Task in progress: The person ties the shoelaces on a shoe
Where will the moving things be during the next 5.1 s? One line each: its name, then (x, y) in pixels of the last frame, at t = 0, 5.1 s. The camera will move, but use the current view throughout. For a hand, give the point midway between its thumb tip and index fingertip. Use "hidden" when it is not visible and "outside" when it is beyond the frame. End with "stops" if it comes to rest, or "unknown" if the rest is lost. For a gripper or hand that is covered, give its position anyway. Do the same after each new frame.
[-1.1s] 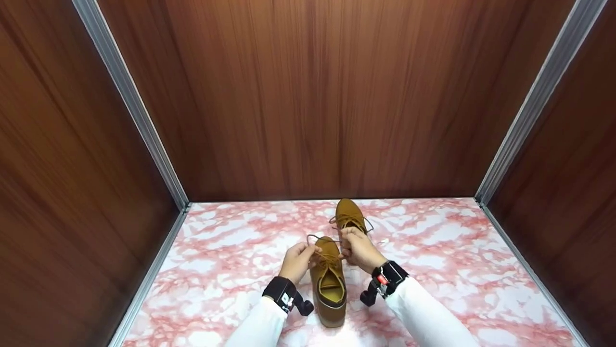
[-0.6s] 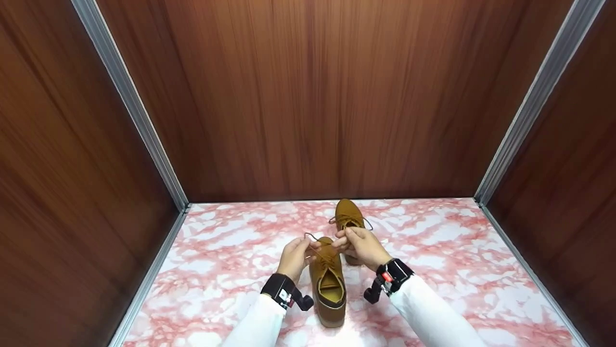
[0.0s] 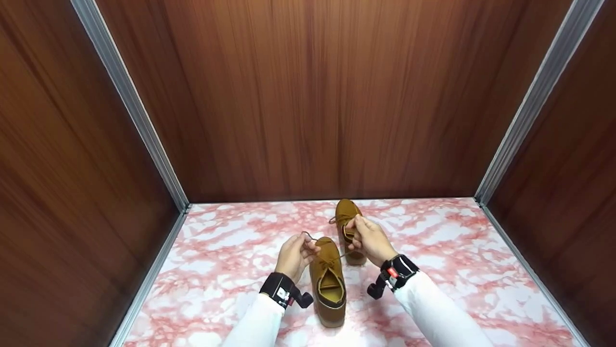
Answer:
left hand: (312, 233) (301, 265)

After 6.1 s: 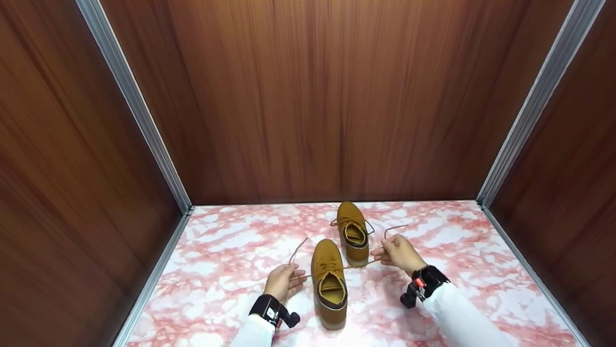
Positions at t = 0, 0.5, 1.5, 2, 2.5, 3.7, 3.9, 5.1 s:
left hand: (301, 262) (307, 268) (312, 266) stops
right hand: (387, 240) (386, 235) (372, 225) (363, 225) (346, 228) (328, 239) (331, 244) (327, 271)

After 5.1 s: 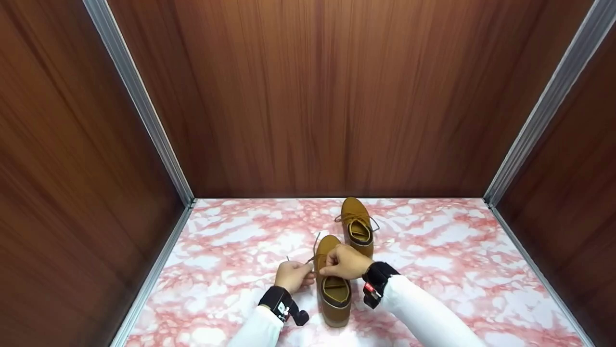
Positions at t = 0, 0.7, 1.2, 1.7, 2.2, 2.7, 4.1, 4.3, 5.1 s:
left hand: (317, 263) (306, 256) (312, 257) (311, 257) (308, 253) (315, 258) (345, 279) (338, 273) (332, 256)
right hand: (331, 268) (335, 260) (338, 260) (339, 259) (342, 252) (346, 247) stops

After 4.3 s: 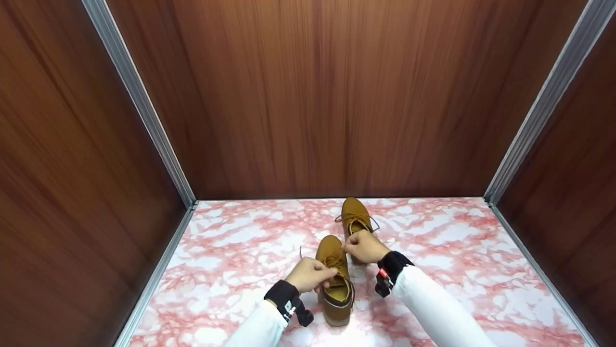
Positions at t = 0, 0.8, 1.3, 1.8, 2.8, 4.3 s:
left hand: (338, 272) (332, 256) (336, 256) (339, 258) (341, 258) (330, 258)
right hand: (351, 247) (350, 247) (349, 246) (346, 244) (363, 251) (342, 277)

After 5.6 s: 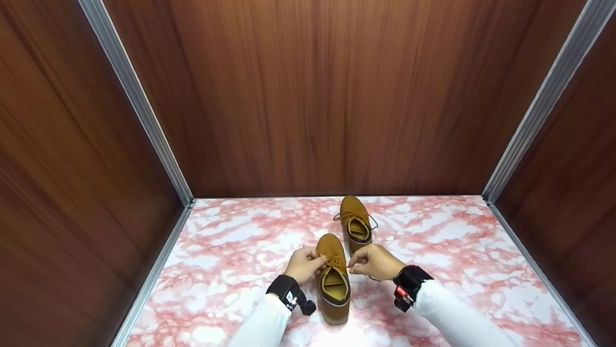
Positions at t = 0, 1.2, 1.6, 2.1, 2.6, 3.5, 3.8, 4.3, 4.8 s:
right hand: (354, 267) (339, 258) (342, 257) (339, 257) (342, 259) (342, 260) (341, 260) (341, 260) (348, 262)

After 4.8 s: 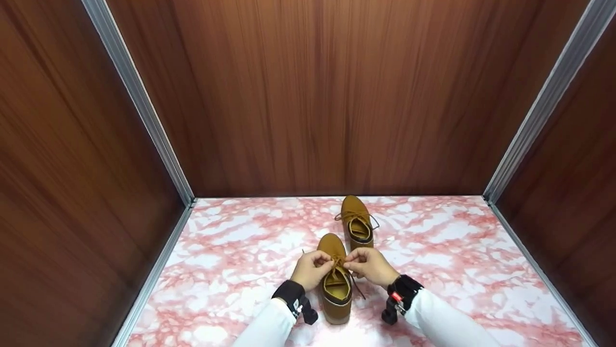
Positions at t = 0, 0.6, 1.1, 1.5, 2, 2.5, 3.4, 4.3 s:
left hand: (338, 259) (337, 259) (336, 259) (333, 255) (328, 252) (320, 251) (317, 254) (316, 256)
right hand: (350, 261) (344, 278) (348, 269) (352, 262) (356, 256) (359, 254) (364, 255) (364, 256)

